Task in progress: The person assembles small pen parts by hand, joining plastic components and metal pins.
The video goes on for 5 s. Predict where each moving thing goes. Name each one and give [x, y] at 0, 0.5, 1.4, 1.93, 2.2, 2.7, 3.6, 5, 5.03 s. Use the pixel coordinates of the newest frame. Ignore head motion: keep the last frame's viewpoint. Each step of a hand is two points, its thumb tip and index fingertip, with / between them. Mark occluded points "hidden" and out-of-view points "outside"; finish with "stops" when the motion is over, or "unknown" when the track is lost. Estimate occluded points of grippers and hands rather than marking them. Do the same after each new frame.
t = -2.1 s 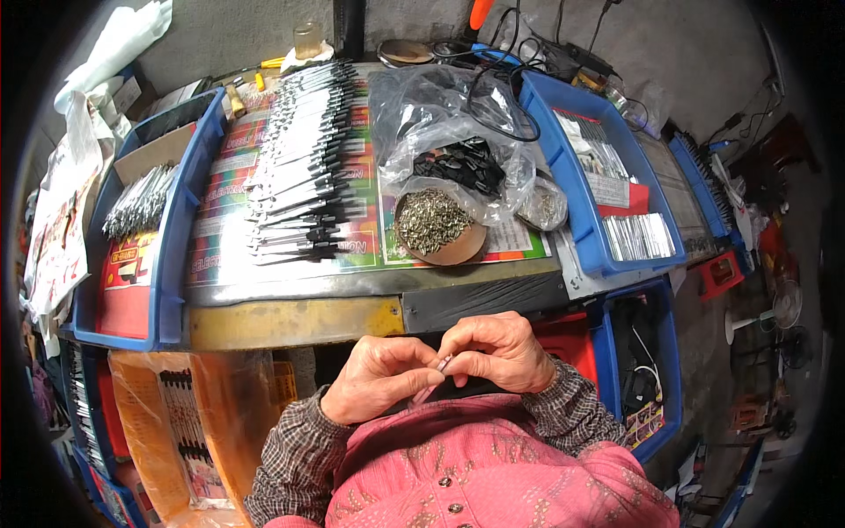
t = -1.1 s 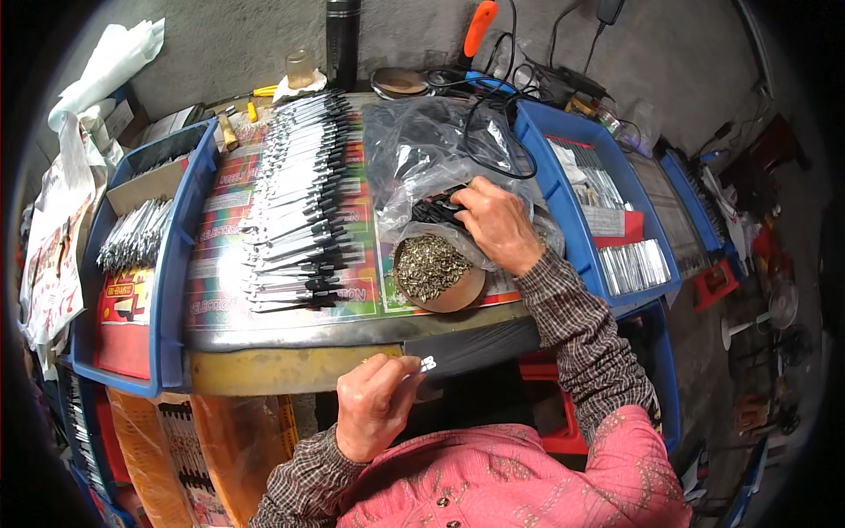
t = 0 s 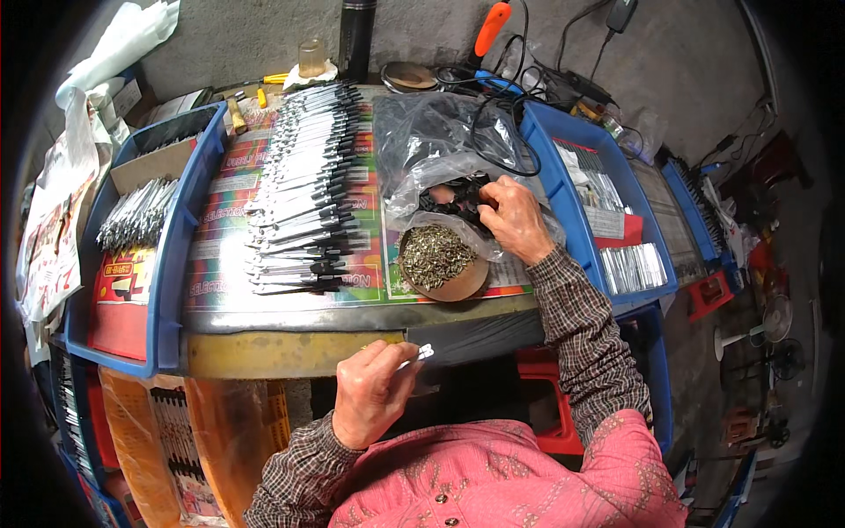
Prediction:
silver metal pen body: [417, 355] [419, 362] [437, 388] [439, 392] [436, 396] [437, 408] [438, 419] [403, 379] [402, 378]
black plastic cap: hidden [482, 203] [463, 374] [460, 376] [448, 389] [451, 401] [450, 414] [417, 372] [417, 373]
left hand: [414, 365]/[413, 354] [414, 371]/[415, 358] [429, 393]/[435, 381] [431, 397]/[435, 387] [433, 403]/[434, 391] [437, 413]/[437, 402] [435, 424]/[437, 412] [399, 384]/[397, 373] [398, 384]/[396, 373]
right hand: [482, 206]/[484, 199] [482, 203]/[486, 195] [467, 361]/[462, 357] [468, 362]/[459, 361] [455, 374]/[446, 373] [453, 406]/[445, 389] [450, 419]/[448, 405] [452, 305]/[460, 272] [451, 307]/[459, 272]

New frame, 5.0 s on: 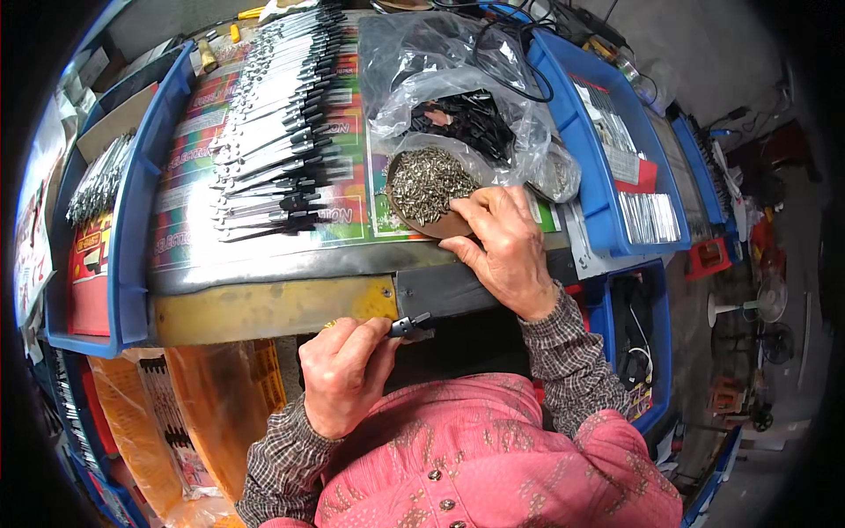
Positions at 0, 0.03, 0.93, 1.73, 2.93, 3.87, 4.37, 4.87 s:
silver metal pen body: [392, 331] [392, 330] [395, 334] [414, 344] [428, 341] [427, 325] [403, 322] [407, 329]
black plastic cap: [409, 323] [409, 324] [411, 328] [423, 339] [436, 338] [448, 317] [419, 315] [421, 323]
small metal pin: hidden hidden [454, 239] [427, 333] [434, 329] hidden hidden hidden
left hand: [388, 337]/[385, 326] [387, 337]/[384, 325] [392, 340]/[387, 330] [410, 348]/[412, 335] [420, 346]/[424, 329] [419, 335]/[424, 316] [403, 330]/[403, 317] unknown
right hand: [450, 244]/[459, 204] [448, 246]/[458, 205] [462, 238]/[466, 227] [435, 330]/[441, 322] [437, 329]/[439, 320] [432, 320]/[424, 322] [457, 249]/[466, 217] [447, 242]/[456, 215]

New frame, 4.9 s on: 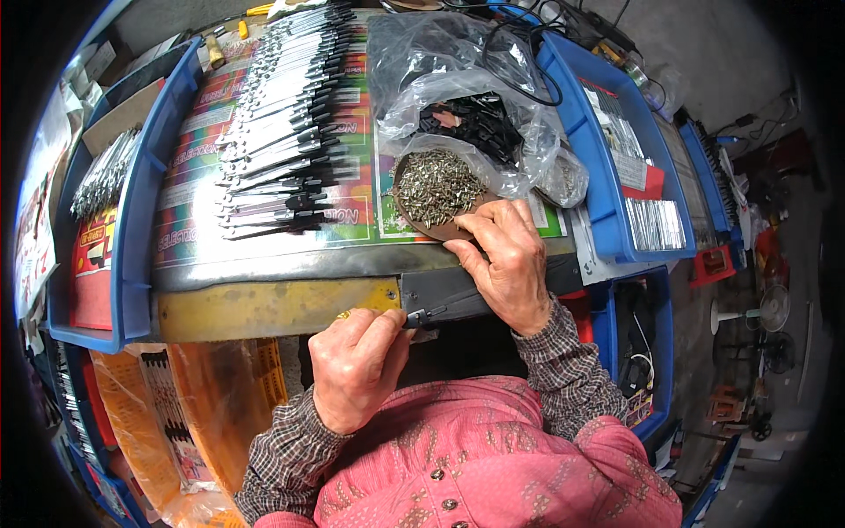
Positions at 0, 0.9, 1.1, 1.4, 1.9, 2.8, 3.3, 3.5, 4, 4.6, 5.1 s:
silver metal pen body: [411, 331] [417, 344] [418, 346] [420, 344] [421, 341] [420, 346] [419, 344] [422, 345] [415, 352] [420, 341] [301, 251]
black plastic cap: [425, 326] [430, 340] [431, 342] [430, 339] [428, 336] [434, 339] [430, 338] [433, 338] [433, 344] [428, 338] [327, 234]
right hand: [453, 245]/[463, 218] [440, 335]/[449, 325] [440, 340]/[450, 331] [439, 342]/[445, 333] [441, 345]/[440, 335] [441, 335]/[427, 324] [438, 337]/[422, 324] [432, 336]/[422, 328] [440, 336]/[424, 332] [432, 331]/[427, 323] [446, 320]/[439, 297]

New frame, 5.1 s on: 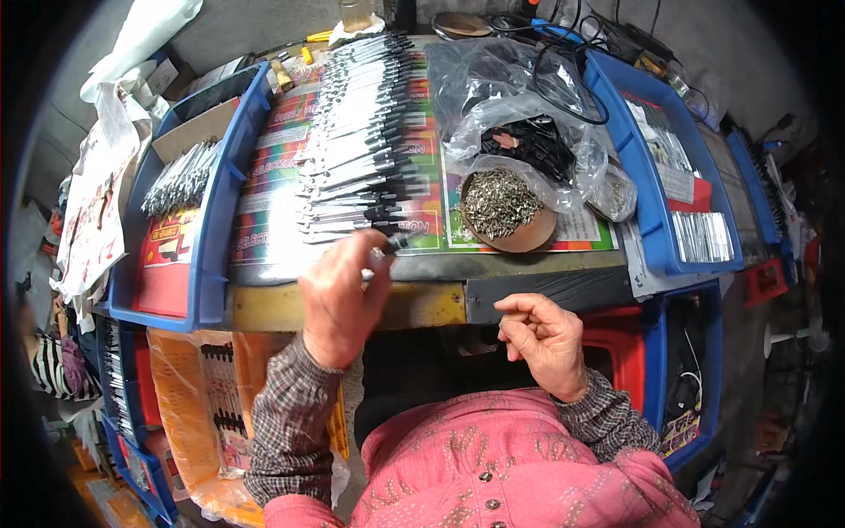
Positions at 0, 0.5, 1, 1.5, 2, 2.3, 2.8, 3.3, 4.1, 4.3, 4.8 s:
slim silver metal shaft: hidden hidden hidden hidden hidden hidden [220, 148] [245, 163] [326, 213] [351, 224] [375, 240]
left hand: [380, 257]/[380, 244] [361, 198]/[365, 184] [362, 205]/[374, 188] [273, 197]/[277, 186] [214, 160]/[210, 160] [215, 152]/[212, 153] [209, 161]/[206, 157] [195, 145]/[194, 144] [318, 228]/[315, 229] [342, 242]/[340, 240] [368, 264]/[371, 257]
right hand: [502, 324]/[497, 303] [496, 330]/[493, 312] [495, 336]/[494, 318] [506, 331]/[502, 321] [511, 330]/[506, 323] [511, 331]/[506, 325] [511, 336]/[506, 328] [606, 293]/[608, 285] [676, 218]/[672, 208] [677, 220]/[671, 206] [678, 227]/[684, 226]

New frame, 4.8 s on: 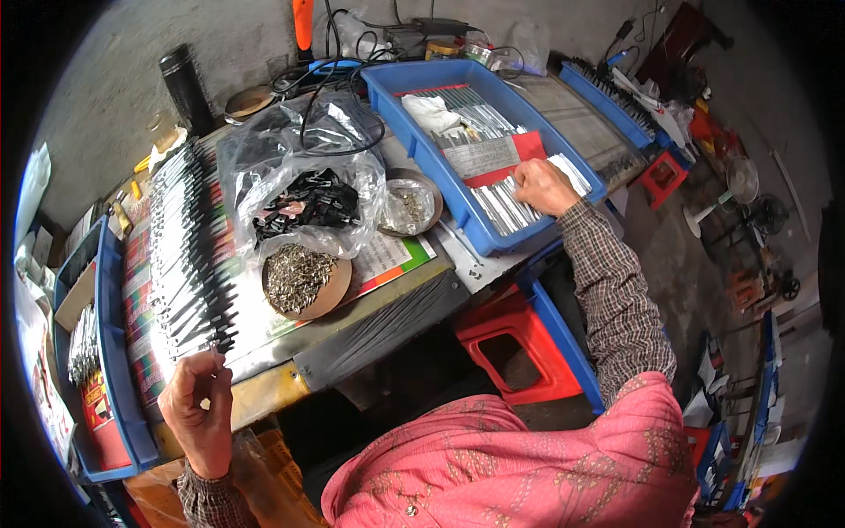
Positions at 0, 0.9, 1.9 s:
slim silver metal shaft: [215, 354] [322, 382] [343, 393]
flat silver metal shaft: [516, 185] [389, 373] [353, 394]
left hand: [221, 375]/[217, 370] [326, 397]/[323, 392] [342, 399]/[345, 385]
right hand: [519, 191]/[525, 187] [374, 395]/[392, 379] [352, 411]/[323, 370]

